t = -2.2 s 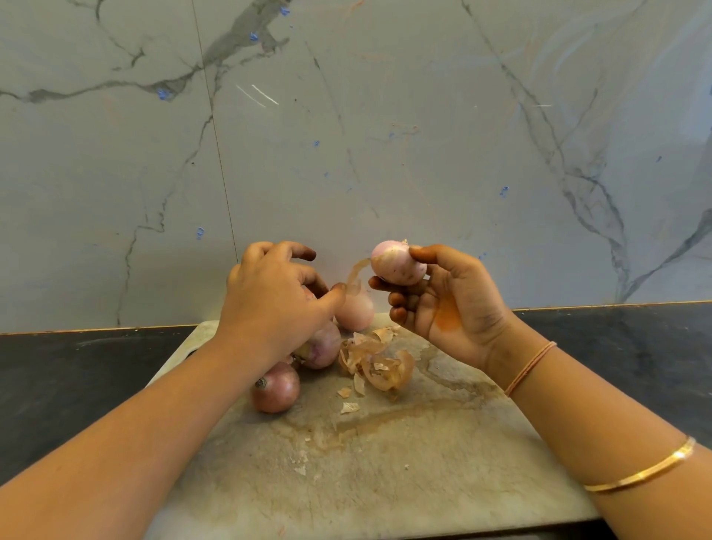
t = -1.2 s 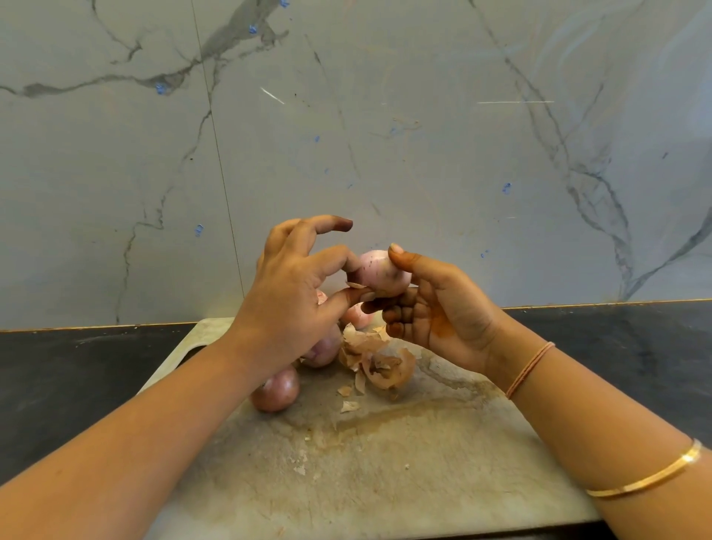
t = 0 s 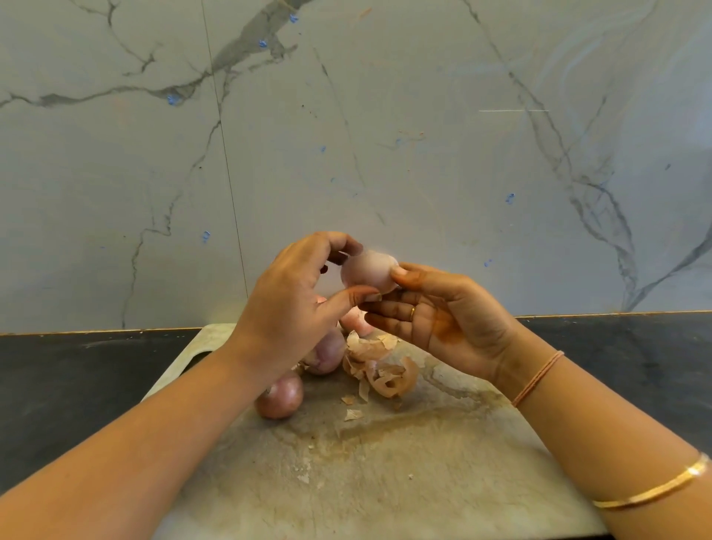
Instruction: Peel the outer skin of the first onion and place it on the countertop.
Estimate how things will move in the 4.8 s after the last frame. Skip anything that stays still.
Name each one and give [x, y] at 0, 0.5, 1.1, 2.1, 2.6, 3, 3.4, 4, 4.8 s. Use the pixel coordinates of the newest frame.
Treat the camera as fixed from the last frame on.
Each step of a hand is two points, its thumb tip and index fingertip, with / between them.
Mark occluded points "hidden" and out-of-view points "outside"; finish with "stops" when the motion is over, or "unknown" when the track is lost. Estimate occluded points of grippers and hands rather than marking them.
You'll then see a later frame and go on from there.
pale pink onion: [369, 272] [372, 270] [369, 273] [386, 271] [388, 278] [376, 287] [376, 295] stops
left hand: [375, 286]/[362, 247] [366, 277]/[352, 258] [365, 273]/[352, 247] [356, 266]/[347, 262] [371, 291]/[379, 243] [370, 296]/[373, 264] [349, 290]/[365, 276] [361, 294]/[371, 278] [360, 285]/[363, 283]
right hand: [385, 275]/[359, 269] [380, 277]/[366, 268] [387, 281]/[359, 277] [395, 258]/[365, 286] [389, 259]/[369, 280] [360, 293]/[368, 264] [363, 299]/[357, 275] [365, 293]/[361, 275] [361, 303]/[358, 279]

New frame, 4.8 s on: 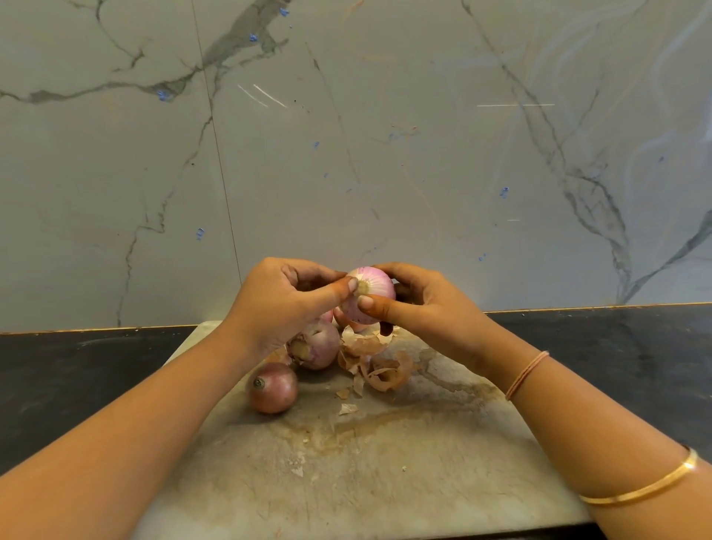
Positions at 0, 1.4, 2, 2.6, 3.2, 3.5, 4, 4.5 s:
pale pink onion: [367, 294] [365, 297] [370, 290] [370, 293] [369, 297] [369, 291] [381, 289] [383, 288]
left hand: [354, 280]/[356, 278] [341, 284]/[350, 281] [356, 282]/[361, 271] [348, 281]/[354, 272] [348, 287]/[351, 282] [331, 285]/[349, 271] [374, 302]/[378, 269] [374, 301]/[369, 286]
right hand: [355, 298]/[352, 274] [350, 312]/[352, 272] [351, 305]/[361, 266] [353, 304]/[361, 268] [357, 303]/[355, 269] [361, 295]/[358, 275] [397, 282]/[378, 271] [394, 276]/[377, 270]

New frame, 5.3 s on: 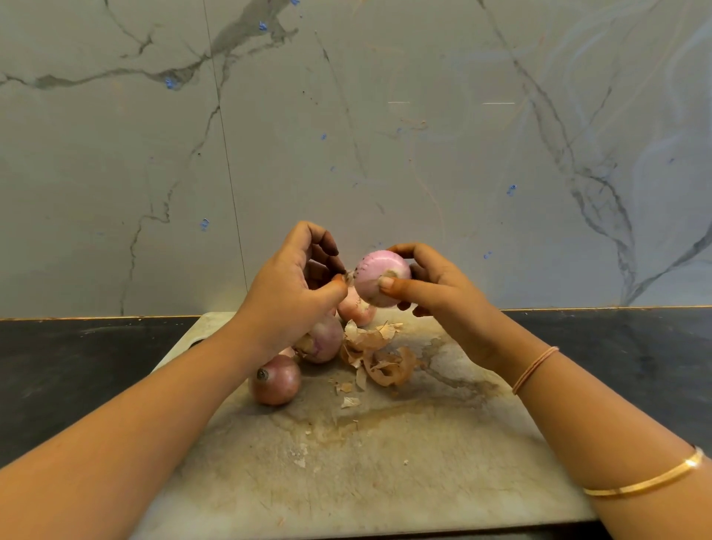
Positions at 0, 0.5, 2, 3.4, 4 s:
left hand: [348, 278]/[343, 252] [381, 303]/[378, 247] [367, 286]/[367, 260] [371, 280]/[368, 240] [368, 285]/[367, 253]
right hand: [370, 276]/[375, 254] [388, 259]/[378, 265] [397, 250]/[380, 282] [379, 269]/[378, 257] [371, 279]/[377, 259]

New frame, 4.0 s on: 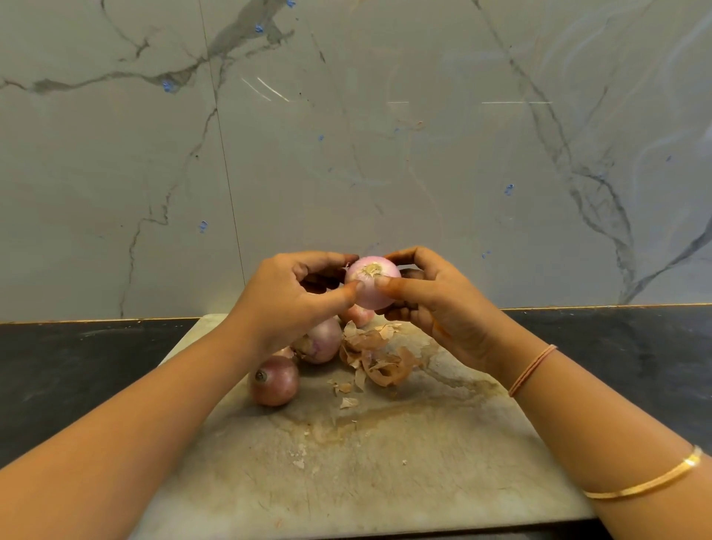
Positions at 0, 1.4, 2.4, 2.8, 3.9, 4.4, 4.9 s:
pale pink onion: [373, 282] [379, 276] [389, 289] [394, 284] [394, 283] [397, 276] [391, 288]
left hand: [366, 285]/[365, 254] [327, 263]/[327, 266] [376, 302]/[382, 261] [376, 294]/[376, 272] [377, 292]/[373, 269] [368, 289]/[364, 264] [343, 275]/[353, 267]
right hand: [369, 280]/[375, 260] [365, 282]/[377, 247] [396, 279]/[371, 286] [404, 277]/[366, 280] [406, 275]/[369, 280] [410, 272]/[379, 259] [397, 284]/[374, 265]

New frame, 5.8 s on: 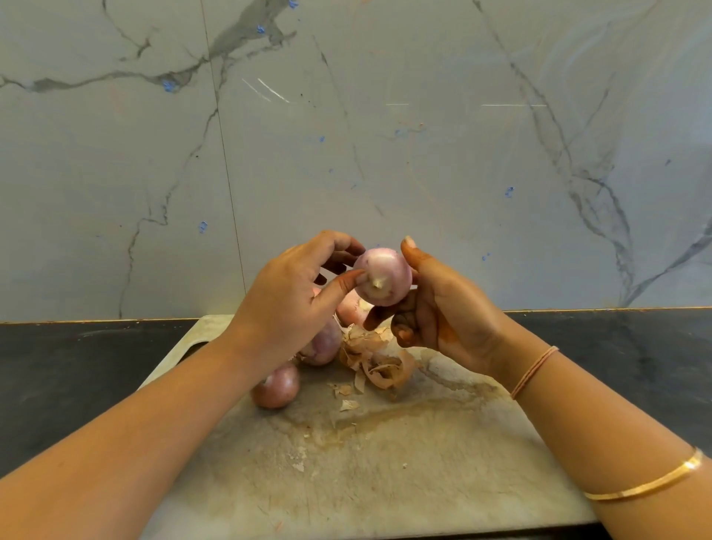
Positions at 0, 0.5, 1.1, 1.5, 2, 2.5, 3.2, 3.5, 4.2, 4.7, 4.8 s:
pale pink onion: [383, 276] [392, 276] [380, 276] [374, 280] [377, 269] [378, 271] [374, 275] [368, 276] [383, 291] stops
left hand: [369, 272]/[368, 248] [363, 277]/[378, 253] [365, 277]/[374, 252] [352, 267]/[366, 253] [357, 263]/[363, 243] [341, 257]/[350, 250] [357, 265]/[364, 253] [342, 256]/[351, 249] [331, 263]/[337, 260] [371, 277]/[379, 257] [369, 281]/[378, 268]
right hand: [399, 241]/[361, 285] [404, 241]/[367, 289] [377, 257]/[360, 255] [364, 279]/[351, 269] [368, 268]/[372, 250] [376, 265]/[367, 268] [372, 272]/[364, 273] [373, 270]/[363, 267] [393, 276]/[363, 271] [388, 269]/[377, 275] [380, 271]/[377, 274]

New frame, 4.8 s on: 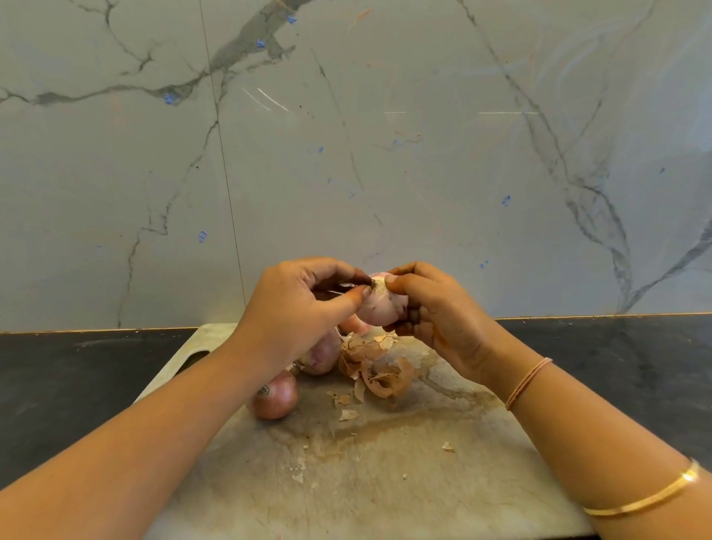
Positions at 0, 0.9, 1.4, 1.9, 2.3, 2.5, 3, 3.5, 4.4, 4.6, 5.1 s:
pale pink onion: [379, 298] [376, 300] [373, 299] [383, 294] [374, 301] [375, 298] [380, 301] [385, 304] [378, 310] stops
left hand: [368, 290]/[377, 277] [363, 291]/[371, 278] [347, 282]/[352, 276] [332, 270]/[340, 270] [356, 280]/[358, 283] [344, 273]/[348, 277] [317, 279]/[317, 281] [372, 324]/[383, 286] [362, 324]/[368, 305] [362, 326]/[368, 311] [372, 333]/[368, 310]
right hand: [379, 280]/[376, 282] [373, 277]/[375, 277] [374, 281]/[375, 276] [389, 277]/[377, 278] [376, 283]/[373, 280] [381, 284]/[370, 281] [390, 281]/[369, 280] [396, 279]/[375, 287] [380, 289]/[361, 299] [378, 292]/[360, 296] [378, 291]/[361, 294]

